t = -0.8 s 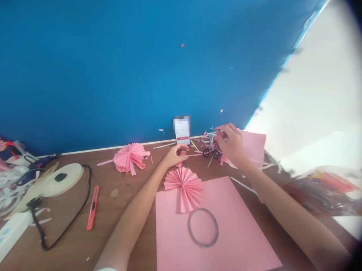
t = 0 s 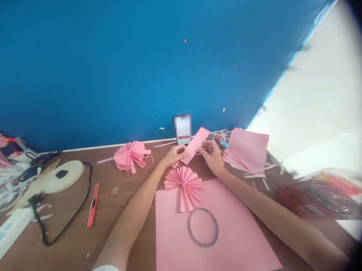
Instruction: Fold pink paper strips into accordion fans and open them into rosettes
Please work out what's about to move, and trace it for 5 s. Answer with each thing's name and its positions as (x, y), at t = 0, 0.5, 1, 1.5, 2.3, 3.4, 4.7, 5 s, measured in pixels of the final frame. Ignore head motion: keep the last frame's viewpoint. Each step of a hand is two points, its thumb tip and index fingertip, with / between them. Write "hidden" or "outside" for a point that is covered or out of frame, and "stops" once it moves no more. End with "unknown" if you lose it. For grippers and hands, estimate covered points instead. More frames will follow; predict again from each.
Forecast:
long pink paper strip: (195, 145) (196, 144) (193, 145) (185, 152) (187, 148) (195, 152) stops
left hand: (190, 153)/(187, 154) (190, 153)/(191, 151) (188, 153)/(191, 149) (184, 145)/(188, 145) (186, 148)/(188, 149) (191, 159)/(192, 147) (189, 157)/(192, 144) (188, 156)/(192, 144)
right hand: (200, 148)/(203, 144) (201, 150)/(197, 146) (200, 156)/(193, 144) (197, 159)/(188, 149) (201, 156)/(197, 147) (201, 150)/(201, 144) (201, 154)/(201, 149) (202, 150)/(201, 148)

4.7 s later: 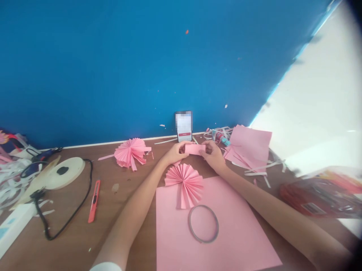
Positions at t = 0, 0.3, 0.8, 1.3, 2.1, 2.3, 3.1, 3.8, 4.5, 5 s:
left hand: (190, 155)/(193, 142) (189, 153)/(192, 141) (190, 155)/(193, 142) (189, 148)/(191, 143) (186, 147)/(188, 143) (186, 147)/(188, 143) (188, 149)/(190, 145) (186, 145)/(188, 144) (189, 149)/(191, 147) (191, 151)/(190, 153)

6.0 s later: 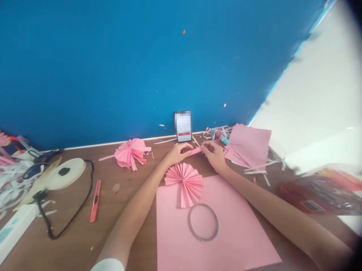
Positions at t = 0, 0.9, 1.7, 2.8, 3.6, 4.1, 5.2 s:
left hand: (192, 151)/(194, 149) (193, 148)/(195, 151) (189, 148)/(190, 151) (194, 150)/(194, 153) (196, 151)/(193, 156) (196, 151)/(194, 157) (194, 151)/(190, 159)
right hand: (202, 146)/(202, 146) (199, 148)/(198, 149) stops

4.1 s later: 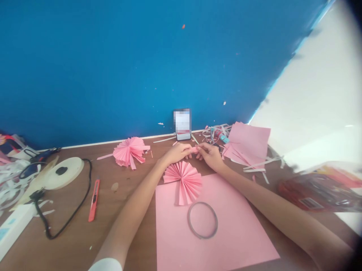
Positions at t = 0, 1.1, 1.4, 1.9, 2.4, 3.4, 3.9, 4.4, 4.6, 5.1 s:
long pink paper strip: (193, 150) (193, 150) (193, 150) (194, 150) (193, 151) (193, 149) (193, 148) (193, 148) (193, 146) (199, 141)
left hand: (196, 150)/(193, 156) (193, 150)/(189, 157) (193, 150)/(189, 158) (193, 150)/(190, 158) (193, 151)/(190, 158) (192, 149)/(190, 154) (190, 150)/(190, 155) (189, 148)/(189, 153) (188, 148)/(188, 150) (178, 148)/(172, 144)
right hand: (198, 148)/(196, 149) (200, 147)/(197, 149) (196, 149)/(195, 150) (195, 150)/(194, 154) (196, 149)/(196, 157) (198, 147)/(197, 154) (199, 146)/(199, 154) (201, 145)/(200, 152) (202, 144)/(200, 148) (207, 141)/(204, 139)

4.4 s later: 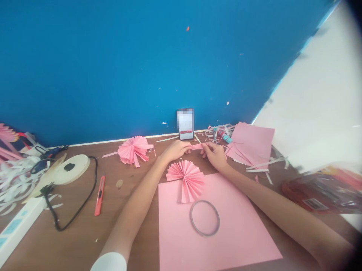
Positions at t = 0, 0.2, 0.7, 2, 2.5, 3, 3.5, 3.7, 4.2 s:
short folded pink paper strip: hidden hidden (176, 147) (173, 149) (171, 139) (181, 146) (179, 147) (179, 149) (174, 146)
long pink paper strip: (196, 147) (195, 145) (202, 141) (197, 154) stops
left hand: (191, 147)/(191, 152) (190, 147)/(191, 149) (180, 147)/(174, 143) (174, 149)/(171, 151) (175, 138)/(179, 130) (184, 145)/(187, 134) (183, 145)/(188, 136) (183, 147)/(189, 139) (179, 145)/(184, 142)
right hand: (203, 144)/(202, 151) (204, 143)/(202, 148) (210, 141)/(207, 139) (209, 148)/(204, 148) (215, 144)/(211, 144) (212, 146)/(207, 146) stops

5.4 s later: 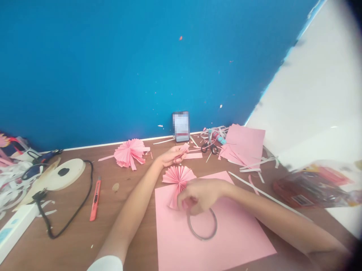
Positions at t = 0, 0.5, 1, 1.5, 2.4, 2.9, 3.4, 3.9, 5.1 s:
thin tape roll: (202, 222) (206, 231) (194, 150) (193, 151) (194, 153) (194, 150) (194, 151) hidden hidden
left hand: (186, 150)/(188, 153) (187, 147)/(189, 146) (188, 149)/(186, 150) (185, 144)/(187, 143) (187, 146)/(187, 147) (188, 146)/(189, 146) stops
right hand: (193, 211)/(185, 211) (198, 220)/(198, 228) (197, 146)/(198, 146) (197, 147)/(198, 147) (198, 146)/(198, 147) (192, 153)/(189, 145) (196, 151)/(190, 148) (195, 155)/(188, 151) (198, 150)/(196, 149)

